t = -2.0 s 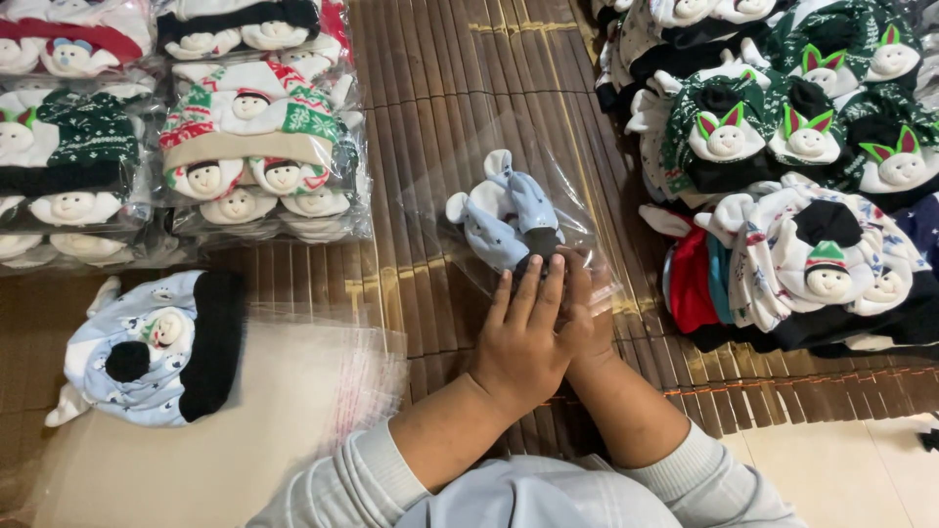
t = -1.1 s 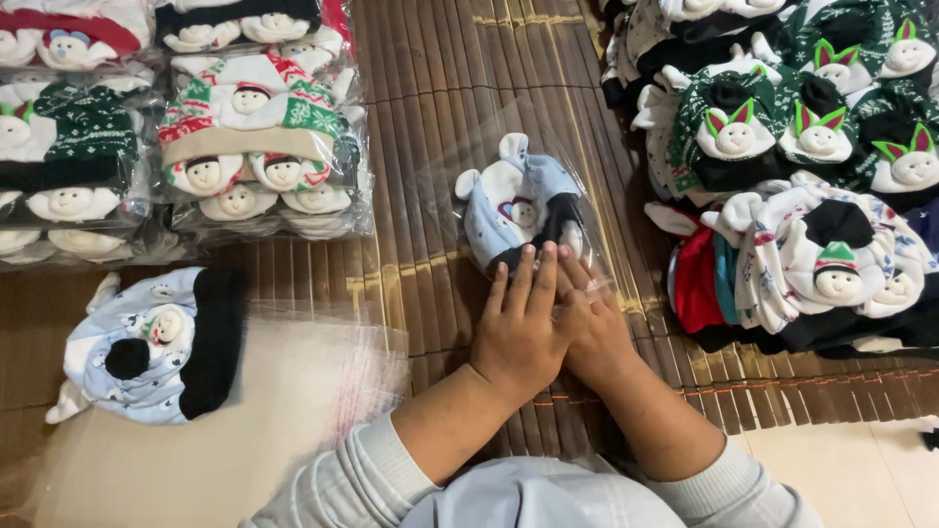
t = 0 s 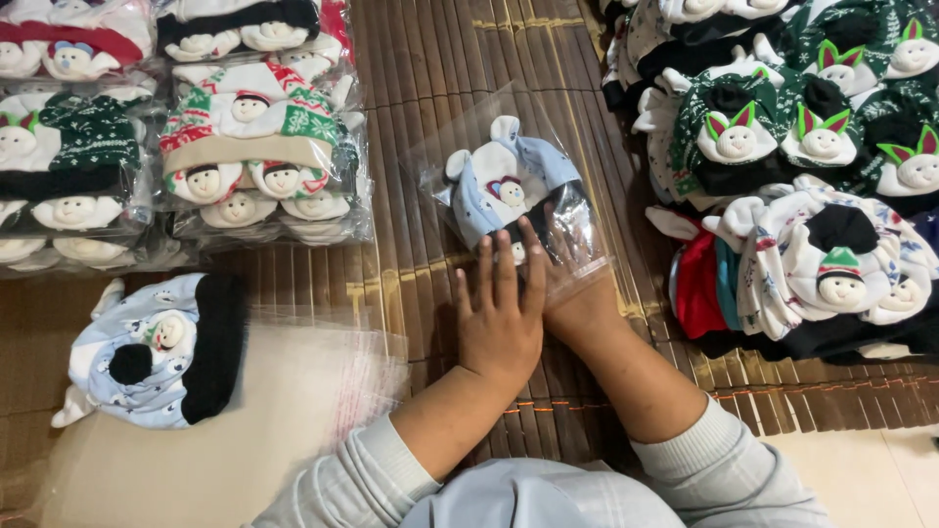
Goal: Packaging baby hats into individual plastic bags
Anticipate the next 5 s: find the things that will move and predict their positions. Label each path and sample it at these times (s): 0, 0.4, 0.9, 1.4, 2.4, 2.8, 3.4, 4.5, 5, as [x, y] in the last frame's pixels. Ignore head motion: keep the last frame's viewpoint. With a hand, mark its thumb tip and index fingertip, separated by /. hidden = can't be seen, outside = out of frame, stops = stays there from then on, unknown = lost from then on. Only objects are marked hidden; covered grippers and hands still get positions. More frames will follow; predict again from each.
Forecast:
light blue baby hat set with bear ears: [515, 195] [516, 192] [526, 191] [525, 191] [512, 174] [513, 176] [503, 176] [519, 178] [512, 182]
left hand: [533, 287]/[537, 243] [527, 288]/[495, 256] [508, 283]/[476, 255] [490, 280]/[467, 242] [492, 288]/[478, 248] [491, 287]/[484, 246] [491, 291]/[482, 245] [532, 206]/[524, 157] [521, 202]/[495, 147]
right hand: [523, 275]/[511, 230] [536, 279]/[513, 235] [515, 281]/[510, 232] [509, 282]/[504, 231] [506, 240]/[500, 199] [498, 276]/[496, 218] [516, 280]/[502, 216] [556, 177]/[547, 158] [529, 188]/[529, 148]

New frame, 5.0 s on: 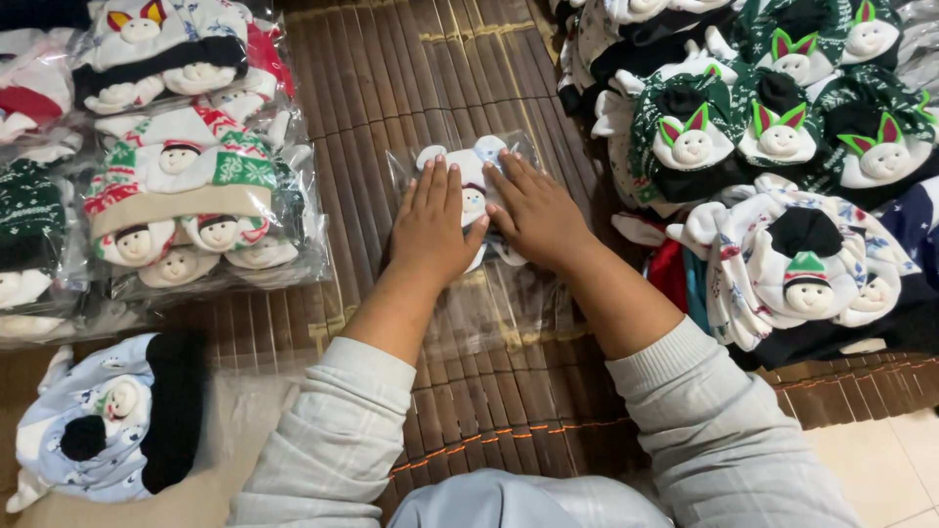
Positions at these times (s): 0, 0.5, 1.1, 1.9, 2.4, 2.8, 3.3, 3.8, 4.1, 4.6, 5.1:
light blue baby hat set with bear ears: [472, 202] [476, 208] [477, 220] [480, 222] [478, 221] [477, 222] [464, 222] [470, 219] stops
clear plastic bag: [474, 235] [478, 238] [481, 252] [484, 251] [481, 253] [483, 253] [470, 256] stops
left hand: [484, 222]/[452, 168] [487, 235]/[457, 175] [478, 231]/[461, 180] [477, 231]/[456, 183] [475, 231]/[455, 185] [475, 231]/[454, 183] [467, 235]/[454, 184] [457, 231]/[451, 179] [420, 223]/[417, 197] [407, 289]/[401, 299] [402, 302]/[401, 300]
right hand: [489, 209]/[487, 166] [491, 224]/[490, 175] [481, 209]/[480, 173] [524, 162]/[520, 142] [527, 152]/[531, 145] [535, 150]/[538, 143] [463, 212]/[465, 177] [480, 202]/[485, 154] [550, 210]/[554, 195] [557, 276]/[557, 275] [560, 282]/[560, 279]

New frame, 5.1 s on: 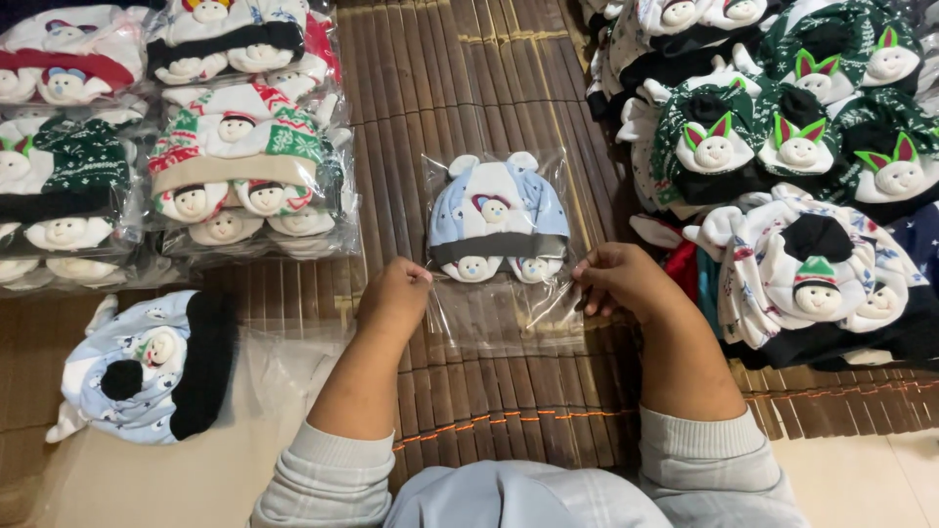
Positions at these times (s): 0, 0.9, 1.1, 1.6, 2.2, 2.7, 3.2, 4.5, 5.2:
clear plastic bag: [499, 246] [502, 245] [501, 243] [500, 241] [500, 235] [509, 220] [513, 219] [507, 218] [508, 231]
left hand: [425, 284]/[424, 283] [432, 286]/[431, 279] [433, 286]/[431, 280] [427, 276]/[428, 274] [425, 273]/[429, 267] [434, 265]/[436, 259] [442, 280]/[442, 275] [428, 269]/[421, 270] [484, 209]/[473, 192]
right hand: [579, 277]/[579, 276] [576, 278]/[576, 276] [580, 281]/[580, 278] [578, 270]/[578, 268] [578, 273]/[575, 267] [604, 254]/[600, 247] [587, 280]/[588, 271] [584, 276]/[588, 275] [512, 211]/[530, 191]

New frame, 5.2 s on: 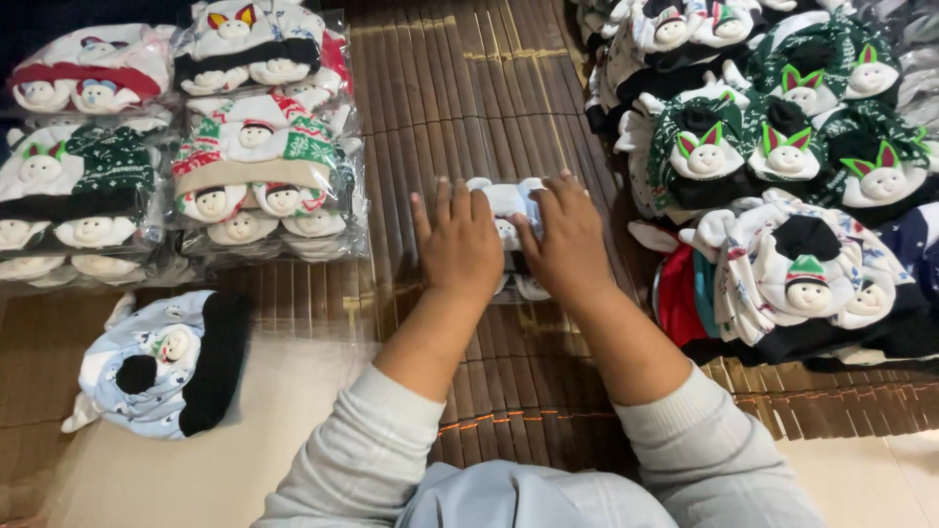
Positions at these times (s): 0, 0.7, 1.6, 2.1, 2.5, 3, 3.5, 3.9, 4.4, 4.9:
light blue baby hat set with bear ears: [509, 235] [509, 236] [507, 239] [501, 239] [503, 238] [506, 238] [466, 157] [429, 104] [408, 80] [411, 67]
clear plastic bag: [509, 235] [509, 236] [507, 239] [501, 239] [505, 238] [508, 238] [468, 159] [430, 105] [410, 81] [413, 68]
left hand: [486, 213]/[475, 197] [512, 212]/[500, 180] [506, 208]/[495, 185] [499, 207]/[491, 179] [444, 186]/[453, 163] [482, 313]/[470, 268] [356, 373]/[336, 321] [362, 374]/[341, 323] stops
right hand: [513, 216]/[530, 197] [509, 218]/[511, 181] [506, 213]/[508, 193] [505, 220]/[507, 186] [532, 196]/[520, 174] [484, 316]/[479, 250] [445, 217]/[444, 162] [415, 157]/[409, 104] [416, 144]/[387, 84] [408, 104]/[392, 70]

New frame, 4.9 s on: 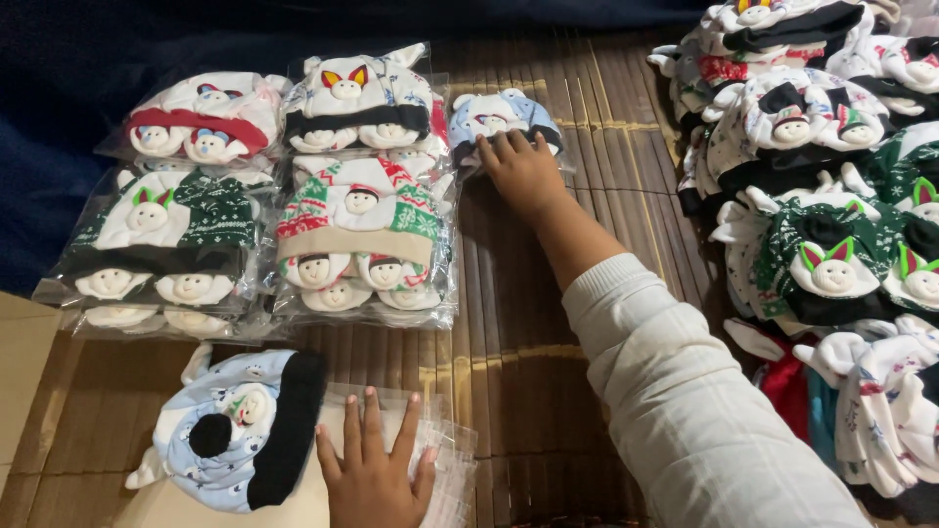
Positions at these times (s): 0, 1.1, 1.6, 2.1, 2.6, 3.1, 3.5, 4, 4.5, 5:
white patterned baby hat with black brim: [889, 414] [889, 414] [889, 414] [862, 403] [907, 413] [736, 360] [567, 378] [555, 377] stops
white bootie with green-hatted snowman: outside outside outside outside outside [799, 371] [575, 379] [564, 380] [553, 379] [550, 373]
white bootie with green-hatted snowman: outside outside outside outside outside [822, 419] [612, 406] [592, 413] [591, 413] [587, 400]
white bootie with red-hatted snowman: hidden hidden hidden hidden hidden [869, 391] [647, 370] [637, 380] [625, 373] [624, 372]
left hand: [433, 453]/[413, 398] [426, 449]/[410, 395] [454, 428]/[437, 382] [833, 427]/[807, 403] [926, 406]/[871, 379] [738, 357]/[722, 329] [526, 382]/[511, 350] [545, 415]/[563, 365] [575, 467]/[601, 394] [557, 427]/[584, 391]
right hand: [494, 164]/[483, 131] [505, 214]/[524, 158] outside outside outside [830, 389]/[855, 345] [622, 386]/[645, 349] [600, 437]/[590, 390] [644, 413]/[626, 364] [642, 390]/[637, 371]

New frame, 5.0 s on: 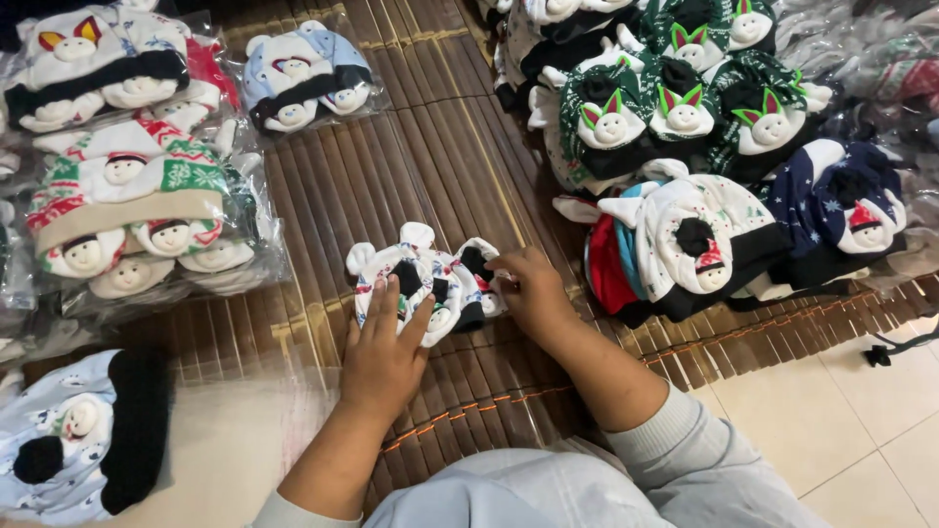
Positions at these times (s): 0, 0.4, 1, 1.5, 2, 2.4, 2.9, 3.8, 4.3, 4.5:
white patterned baby hat with black brim: [411, 289] [413, 289] [411, 295] [403, 307] [403, 307] [403, 307] [403, 307] [408, 304] [413, 279] [408, 251]
white bootie with green-hatted snowman: [398, 289] [400, 287] [387, 292] [255, 301] [282, 328] [282, 330] [265, 337] stops
white bootie with green-hatted snowman: [440, 305] [439, 309] [440, 312] [424, 296] [509, 232] [499, 254] [486, 264] stops
white bootie with red-hatted snowman: [478, 273] [709, 192] [708, 222] stops
left hand: [423, 339]/[433, 296] [424, 351]/[431, 298] [421, 364]/[424, 294] [306, 322]/[281, 270] [338, 367]/[342, 312] [331, 368]/[344, 335] [404, 329]/[393, 284] [408, 348]/[412, 297] [356, 324]/[369, 276] [326, 272]/[338, 215]
right hand: [497, 285]/[487, 268] [748, 198]/[745, 175] [464, 314]/[462, 255] [442, 334]/[415, 294] [534, 233]/[532, 199] [518, 316]/[490, 269] [422, 372]/[401, 324] [445, 366]/[430, 306] [495, 279]/[456, 259] [486, 223]/[448, 198]

